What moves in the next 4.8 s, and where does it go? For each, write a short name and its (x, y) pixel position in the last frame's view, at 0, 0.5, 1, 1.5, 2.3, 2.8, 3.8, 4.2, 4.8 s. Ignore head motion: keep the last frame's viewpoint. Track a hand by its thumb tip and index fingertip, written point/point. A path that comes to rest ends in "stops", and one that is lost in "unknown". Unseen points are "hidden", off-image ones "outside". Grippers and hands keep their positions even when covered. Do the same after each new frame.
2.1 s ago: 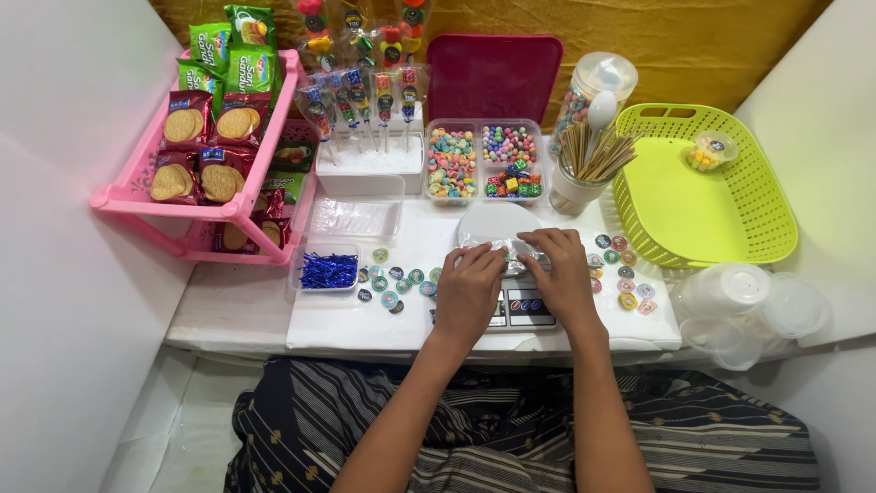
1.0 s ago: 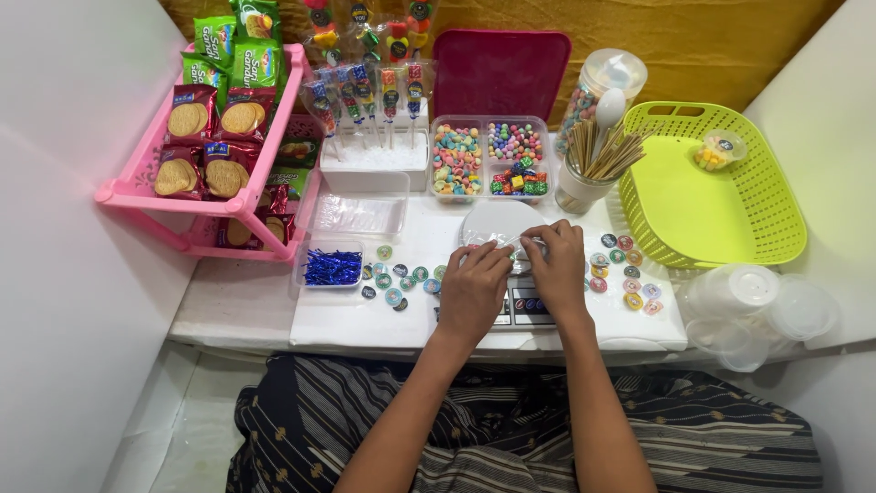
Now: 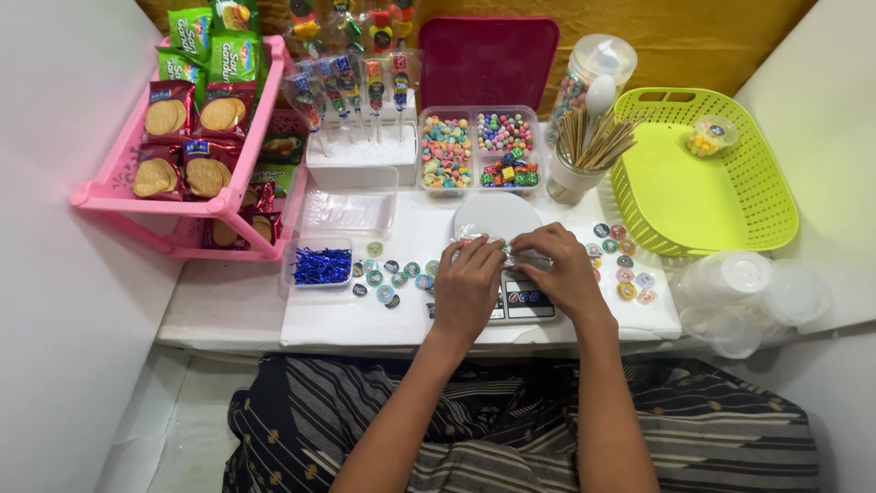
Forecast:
colorful cube skewer in clear plastic wrapper: (495, 246) (495, 248) (493, 248) (494, 250) (495, 254) (500, 211) (483, 228) (488, 225) (490, 228)
left hand: (499, 262)/(504, 257) (502, 260)/(509, 244) (504, 259)/(511, 248) (506, 261)/(512, 250) (506, 260)/(506, 246) (509, 245)/(495, 228) (507, 253)/(500, 240) (502, 258)/(488, 230) (494, 260)/(483, 231)
right hand: (516, 268)/(513, 252) (516, 255)/(511, 253) (516, 259)/(515, 256) (520, 256)/(522, 256) (516, 266)/(512, 259) (527, 235)/(527, 235) (506, 250)/(508, 239) (503, 253)/(500, 244) (498, 254)/(494, 243)

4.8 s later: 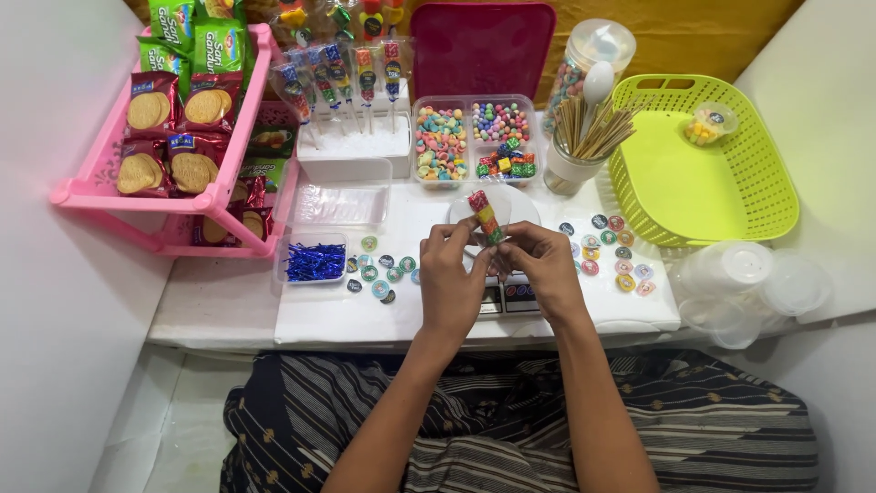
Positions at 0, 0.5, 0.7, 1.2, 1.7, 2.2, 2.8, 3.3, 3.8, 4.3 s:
colorful cube skewer in clear plastic wrapper: (487, 218) (376, 235) (298, 219) (494, 200) (495, 193) (502, 186) (473, 184) (446, 171) (483, 195) (480, 192)
left hand: (492, 251)/(480, 222) (396, 267)/(378, 232) (336, 242)/(310, 222) (506, 233)/(494, 203) (514, 220)/(496, 198) (509, 214)/(501, 202) (484, 213)/(484, 210) (462, 205)/(456, 199) (488, 229)/(485, 221) (491, 219)/(480, 205)
right hand: (495, 245)/(491, 234) (407, 254)/(396, 242) (343, 234)/(334, 226) (508, 229)/(505, 218) (508, 225)/(504, 217) (508, 215)/(507, 214) (494, 260)/(498, 235) (634, 229)/(615, 193) (488, 233)/(479, 225) (490, 230)/(480, 226)

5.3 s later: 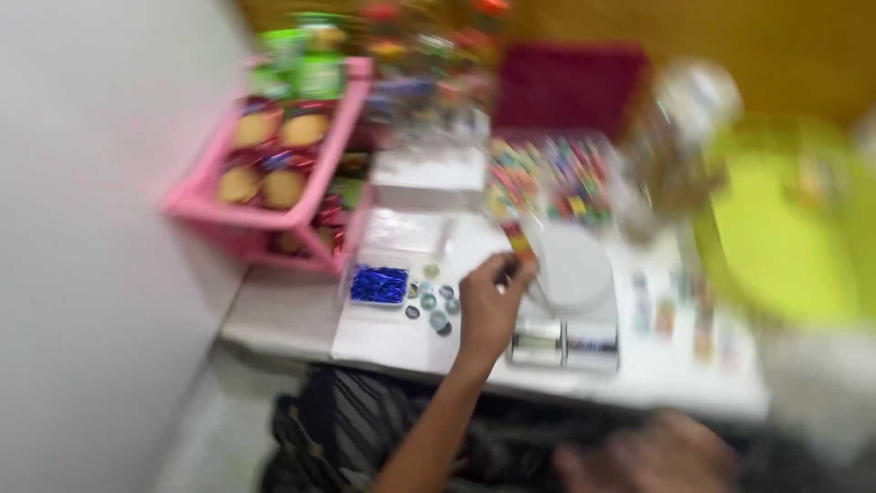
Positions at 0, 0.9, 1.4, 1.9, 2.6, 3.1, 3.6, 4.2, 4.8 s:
colorful cube skewer in clear plastic wrapper: (517, 241) (504, 251) (488, 266) (483, 288) (491, 261) (488, 263) (495, 262) (498, 255) (494, 255)
left hand: (526, 266)/(517, 262) (506, 266)/(503, 260) (491, 256)/(492, 242) (458, 244)/(468, 238) (479, 265)/(472, 242) (471, 252)/(476, 253) (485, 256)/(480, 250) (513, 273)/(506, 260) (510, 271)/(501, 263)
right hand: (569, 483)/(528, 444) (517, 282)/(504, 283) (505, 291)/(499, 295) (505, 303)/(499, 307) (507, 287)/(499, 288) (502, 290)/(492, 291) (506, 289)/(496, 289) (511, 285)/(497, 289) (507, 286)/(499, 303)

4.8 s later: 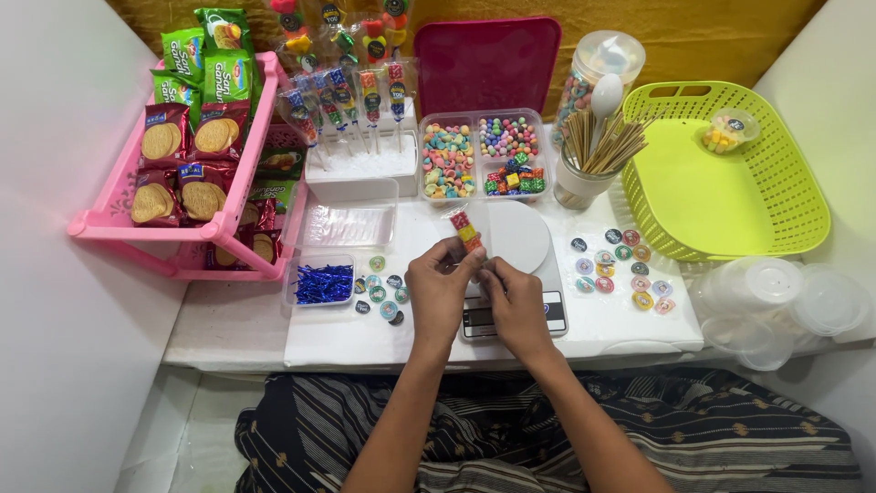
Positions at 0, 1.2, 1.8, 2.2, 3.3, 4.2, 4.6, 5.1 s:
colorful cube skewer in clear plastic wrapper: (469, 237) (491, 226) (492, 227) (474, 245) (454, 237) (454, 247) (454, 251) (481, 246)
left hand: (486, 252)/(477, 246) (495, 261)/(487, 256) (497, 268)/(492, 241) (496, 277)/(489, 264) (475, 257)/(474, 256) (484, 253)/(478, 251) (489, 251)/(478, 250) (492, 254)/(482, 240)
right hand: (484, 268)/(476, 286) (502, 258)/(485, 281) (495, 262)/(490, 281) (498, 278)/(491, 289) (480, 274)/(478, 242) (489, 265)/(483, 261) (487, 262)/(482, 264) (510, 250)/(506, 258)

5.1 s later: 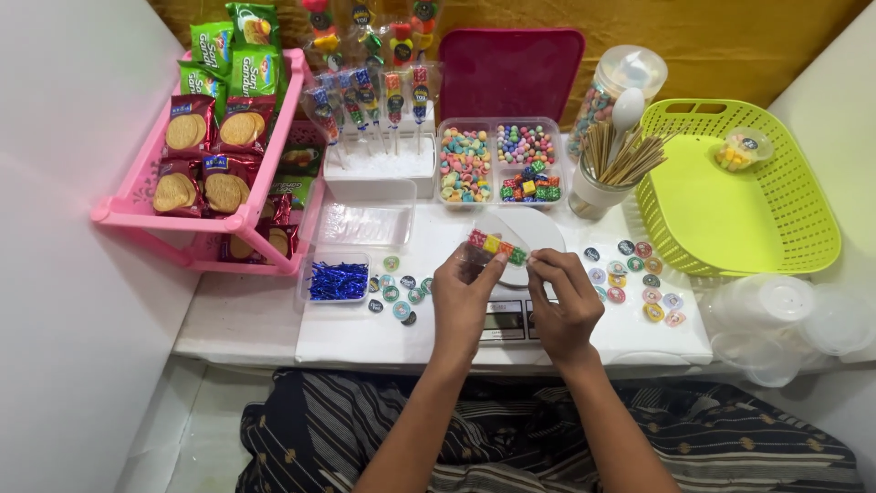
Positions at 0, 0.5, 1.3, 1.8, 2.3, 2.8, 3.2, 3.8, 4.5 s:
colorful cube skewer in clear plastic wrapper: (498, 248) (494, 246) (517, 235) (505, 244) (504, 245) (504, 246) (496, 256) (474, 275) (489, 261)
blue metallic twist tie: hidden hidden hidden hidden hidden (326, 261) (453, 254) (507, 266) (522, 276)
left hand: (509, 256)/(499, 242) (517, 263)/(512, 258) (358, 259)/(359, 251) (328, 288)/(326, 283) (318, 280)/(317, 277) (310, 272)/(310, 267) (454, 266)/(457, 247) (496, 268)/(498, 264) (525, 284)/(514, 275)
right hand: (528, 254)/(524, 261) (524, 255)/(522, 261) (544, 251)/(542, 254) (535, 254)/(533, 257) (534, 254)/(531, 258) (534, 255)/(531, 259) (521, 269)/(522, 267) (507, 277)/(506, 277) (524, 264)/(522, 272)

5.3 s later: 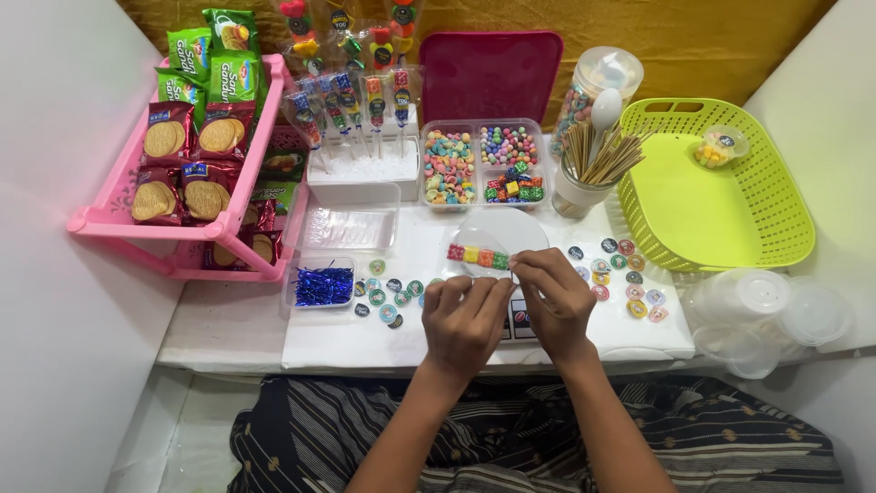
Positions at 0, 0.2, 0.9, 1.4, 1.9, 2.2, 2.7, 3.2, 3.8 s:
colorful cube skewer in clear plastic wrapper: (478, 257) (447, 274) (428, 369) (487, 254) (469, 260) (452, 300) (416, 381) (460, 297) (457, 243)
blue metallic twist tie: (513, 275) (501, 288) (457, 335) (519, 273) (495, 298) (480, 315) (451, 346) (499, 305) hidden
left hand: (508, 279)/(510, 280) (491, 271)/(492, 274) (462, 324)/(451, 324) (522, 276)/(522, 274) (502, 268)/(498, 269) (481, 282)/(477, 283) (456, 341)/(439, 348) (493, 315)/(496, 310) (476, 265)/(475, 254)
right hand: (513, 262)/(504, 269) (501, 271)/(491, 283) (461, 331)/(469, 348) (525, 257)/(516, 268) (506, 262)/(498, 278) (487, 281)/(494, 308) (458, 345)/(484, 373) (513, 299)/(507, 332) (491, 279)/(494, 267)

